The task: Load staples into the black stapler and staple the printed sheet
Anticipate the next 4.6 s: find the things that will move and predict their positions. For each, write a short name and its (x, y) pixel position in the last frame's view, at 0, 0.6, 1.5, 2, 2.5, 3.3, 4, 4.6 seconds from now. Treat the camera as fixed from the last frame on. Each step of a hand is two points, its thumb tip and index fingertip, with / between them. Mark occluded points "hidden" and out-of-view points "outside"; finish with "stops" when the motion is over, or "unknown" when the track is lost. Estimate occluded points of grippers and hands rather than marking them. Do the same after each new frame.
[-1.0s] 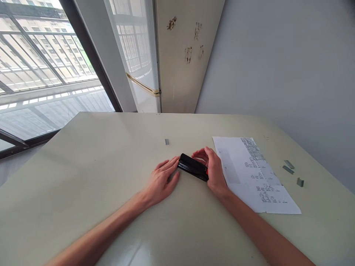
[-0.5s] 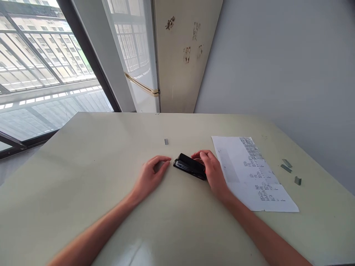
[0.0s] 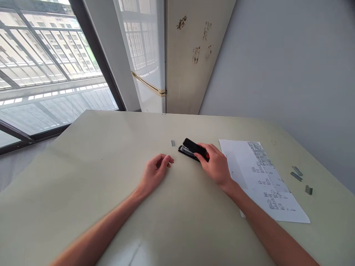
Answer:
black stapler: (194, 150) (170, 137) (170, 137) (170, 137) (170, 137) (170, 137) (171, 135) (217, 174)
white printed sheet: (258, 177) (258, 177) (258, 177) (258, 177) (258, 177) (187, 212) (156, 202) (156, 202)
left hand: (170, 156)/(172, 164) (159, 150)/(153, 162) (153, 144)/(143, 158) (146, 157)/(137, 172) (147, 161)/(137, 175) (161, 172)/(154, 166) (173, 139)/(176, 134) (218, 179)/(211, 172)
right hand: (196, 152)/(196, 147) (183, 149)/(183, 138) (262, 216)/(259, 195) (259, 218)/(252, 199) (258, 217)/(250, 199) (225, 237)/(216, 220) (254, 239)/(243, 227) (276, 216)/(257, 210)

